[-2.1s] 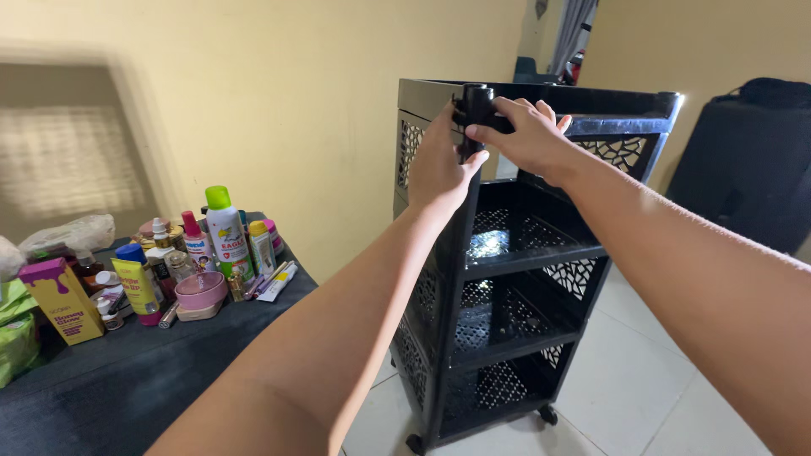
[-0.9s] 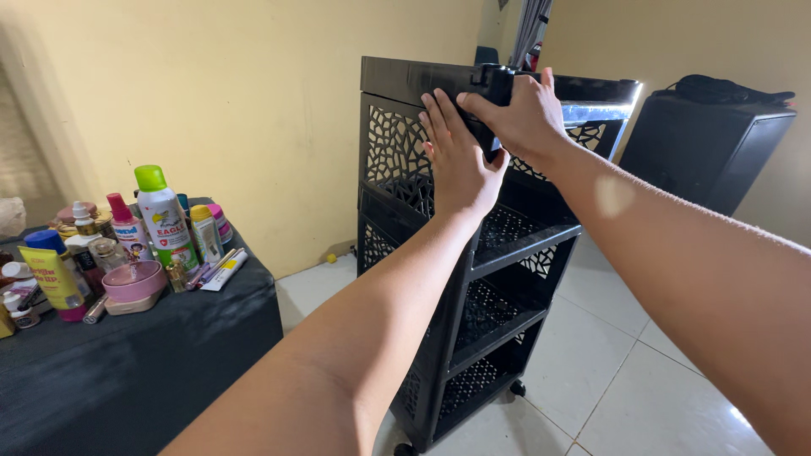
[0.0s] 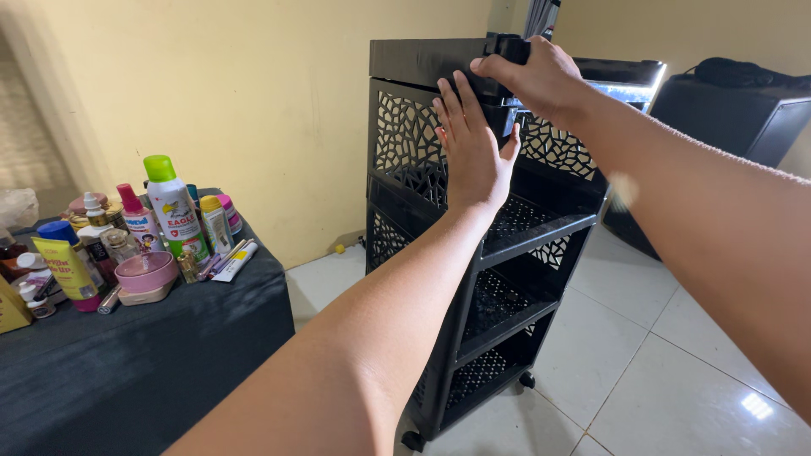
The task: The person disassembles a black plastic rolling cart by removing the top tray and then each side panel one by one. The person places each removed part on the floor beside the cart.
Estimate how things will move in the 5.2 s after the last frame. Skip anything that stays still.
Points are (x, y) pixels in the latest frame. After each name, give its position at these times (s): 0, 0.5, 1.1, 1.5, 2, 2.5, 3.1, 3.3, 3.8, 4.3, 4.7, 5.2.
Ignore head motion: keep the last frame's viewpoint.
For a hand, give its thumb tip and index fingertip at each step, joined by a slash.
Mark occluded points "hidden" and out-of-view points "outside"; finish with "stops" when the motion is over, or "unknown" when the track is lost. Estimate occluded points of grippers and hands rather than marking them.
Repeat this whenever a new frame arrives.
black plastic rolling cart: (482, 256) (480, 253) (484, 252) (481, 251) (484, 251) (488, 253) (494, 251) (494, 251) (497, 265) (496, 259) (490, 258) (478, 260)
black plastic top tray: (509, 71) (513, 66) (512, 67) (513, 65) (516, 64) (517, 66) (532, 60) (535, 56) (544, 74) (545, 70) (530, 65) (510, 65)
left hand: (517, 125)/(457, 76) (512, 125)/(453, 82) (503, 124)/(448, 79) (503, 125)/(460, 81) (511, 131)/(465, 76) (513, 140)/(468, 79) (522, 140)/(515, 79) (488, 123)/(468, 79) (424, 66)/(420, 80) (428, 65)/(415, 83) (413, 70)/(405, 82) (399, 70)/(400, 100)
right hand: (479, 68)/(503, 86) (472, 67)/(494, 82) (482, 101)/(496, 76) (485, 92)/outside (493, 92)/(517, 20) (528, 41)/(514, 84) (532, 83)/(556, 89) (574, 89)/(581, 92) (647, 110)/(635, 124) (662, 104)/(639, 111) (651, 97)/(628, 103) (629, 98)/(631, 100)

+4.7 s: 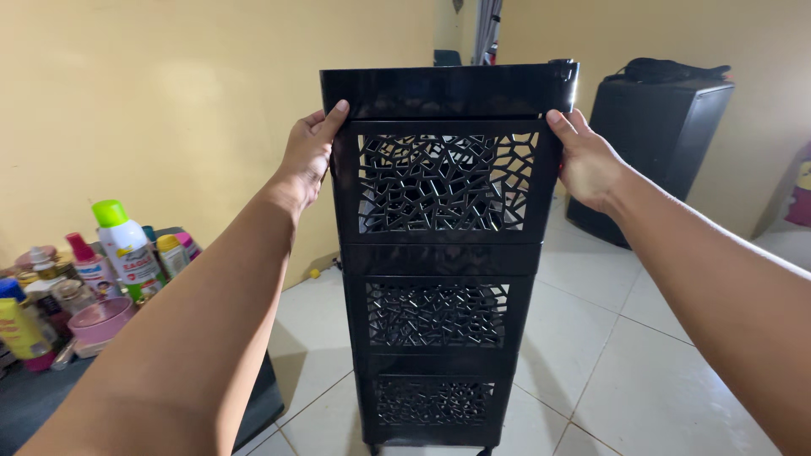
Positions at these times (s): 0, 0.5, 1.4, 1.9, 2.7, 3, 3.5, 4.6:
black plastic rolling cart: (441, 272) (431, 276) (426, 274) (428, 273) (423, 276) (430, 275) (434, 274) (448, 275)
black plastic top tray: (449, 91) (431, 92) (427, 75) (431, 73) (423, 74) (435, 72) (433, 72) (451, 77)
left hand: (342, 106)/(340, 116) (328, 107)/(335, 134) (307, 85)/(332, 117) (308, 80)/(333, 112) (303, 103)/(321, 138) (339, 120)/(334, 122) (377, 130)/(357, 125) (410, 159)/(395, 167)
right hand: (556, 110)/(542, 116) (540, 112)/(549, 112) (533, 103)/(508, 117) (532, 101)/(516, 115) (449, 105)/(452, 45) (460, 101)/(466, 42) (512, 101)/(557, 2) (527, 100)/(592, 50)

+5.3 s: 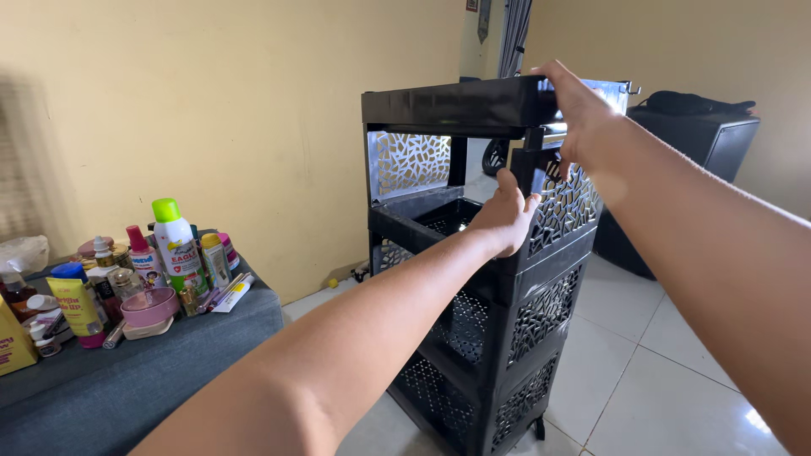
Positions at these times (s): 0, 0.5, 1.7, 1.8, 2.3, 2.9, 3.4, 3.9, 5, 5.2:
black plastic rolling cart: (482, 285) (484, 284) (485, 292) (485, 290) (480, 288) (481, 286) (482, 280) (446, 276) stops
black plastic top tray: (497, 105) (489, 108) (510, 117) (511, 119) (505, 120) (501, 125) (506, 122) (457, 116) (446, 116) (446, 117)
left hand: (537, 192)/(512, 190) (445, 171)/(448, 187) (387, 132)/(372, 117) (386, 134)/(375, 117) (383, 133)/(368, 122) (385, 138)/(365, 121) (399, 139)/(377, 123) (470, 164)/(423, 123) (490, 172)/(422, 119) (495, 171)/(431, 120)
right hand: (534, 63)/(545, 85) (573, 73)/(569, 94) (640, 78)/(620, 99) (636, 78)/(612, 97) (629, 74)/(601, 97) (572, 77)/(606, 57) (521, 130)/(519, 97) (516, 121)/(501, 97) (446, 131)/(465, 120) (458, 130)/(471, 112)

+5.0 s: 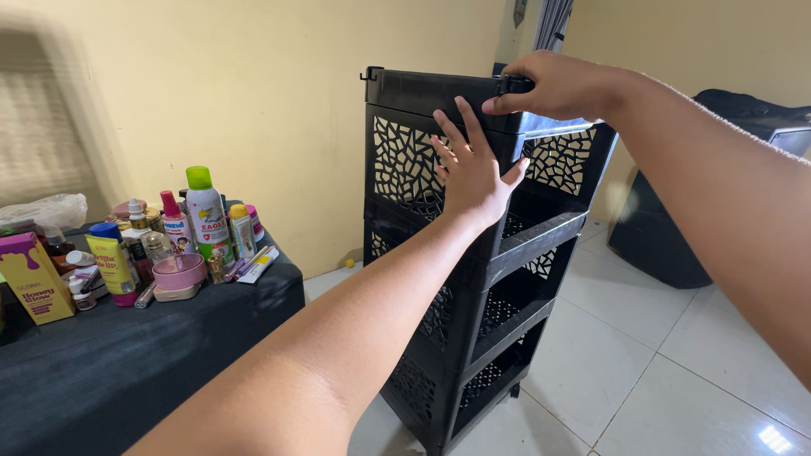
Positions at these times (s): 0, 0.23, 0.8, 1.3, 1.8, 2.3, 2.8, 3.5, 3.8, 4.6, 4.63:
black plastic rolling cart: (471, 266) (470, 264) (482, 273) (491, 276) (495, 279) (474, 266) stops
black plastic top tray: (488, 98) (487, 98) (522, 93) (530, 96) (528, 106) (504, 97) (501, 99) (502, 96) (502, 92) (512, 94) (512, 96)
left hand: (530, 161)/(462, 100) (536, 160)/(471, 100) (592, 130)/(566, 82) (639, 124)/(602, 91) (653, 138)/(611, 103) (585, 108)/(566, 81) (605, 125)/(559, 91) (607, 123)/(558, 96) (612, 113)/(563, 82) (451, 63)/(418, 11) (445, 62)/(412, 10)
right hand: (488, 114)/(507, 102) (501, 113)/(515, 95) (516, 132)/(568, 134) (597, 128)/(596, 167) (617, 141)/(605, 172) (591, 129)/(600, 148) (580, 133)/(579, 143) (588, 125)/(576, 143) (603, 117)/(573, 143) (606, 113)/(574, 156) (606, 113)/(574, 155)

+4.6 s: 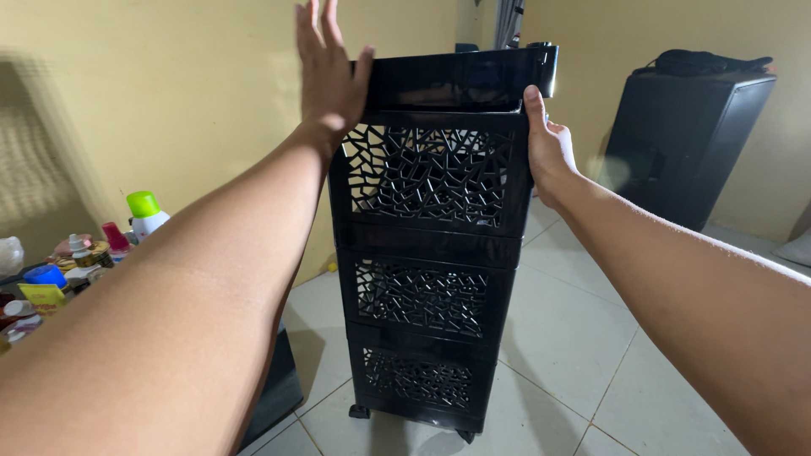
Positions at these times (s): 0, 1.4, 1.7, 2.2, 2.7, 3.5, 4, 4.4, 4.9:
black plastic rolling cart: (428, 260) (428, 259) (427, 255) (427, 259) (422, 253) (422, 257) (427, 255) (446, 258) (453, 266)
black plastic top tray: (441, 79) (439, 70) (438, 66) (439, 73) (438, 70) (440, 52) (444, 59) (475, 55) (472, 66)
left hand: (368, 50)/outside (326, 72)/(340, 112) (328, 71)/(330, 94) (303, 35)/(341, 66) (332, 34)/(341, 65) (331, 21)/(329, 67) (334, 24)/(343, 65) (366, 19)/(379, 60) (384, 28)/(397, 75)
right hand: (534, 87)/(512, 134) (543, 81)/(514, 122) (541, 78)/(513, 118) (577, 34)/(532, 87) (544, 26)/(518, 66) outside/(514, 49) (564, 14)/(532, 53) (572, 32)/(612, 56) outside/(561, 77)

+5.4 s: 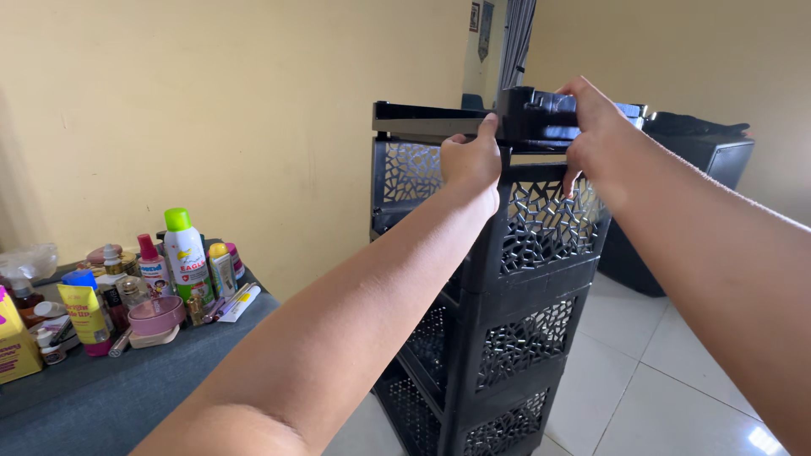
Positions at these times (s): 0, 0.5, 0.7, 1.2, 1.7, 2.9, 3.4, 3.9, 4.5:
black plastic rolling cart: (488, 298) (494, 302) (483, 304) (475, 308) (463, 314) stops
black plastic top tray: (509, 122) (514, 132) (515, 133) (517, 138) (507, 138) (516, 129) (557, 114) (576, 107) (375, 119)
left hand: (490, 121)/(463, 141) (472, 136)/(477, 149) (439, 126)/(434, 153) (445, 118)/(439, 136) (438, 115)/(401, 143) (438, 102)/(390, 120) (468, 98)/(424, 123) (467, 96)/(442, 121) (110, 114)/(185, 120)
right hand: (556, 89)/(553, 104) (609, 101)/(600, 119) (626, 105)/(607, 125) (646, 109)/(632, 133) (626, 102)/(625, 117) (641, 108)/(630, 118) (706, 88)/(675, 92) (749, 79)/(708, 83) (523, 77)/(514, 89)

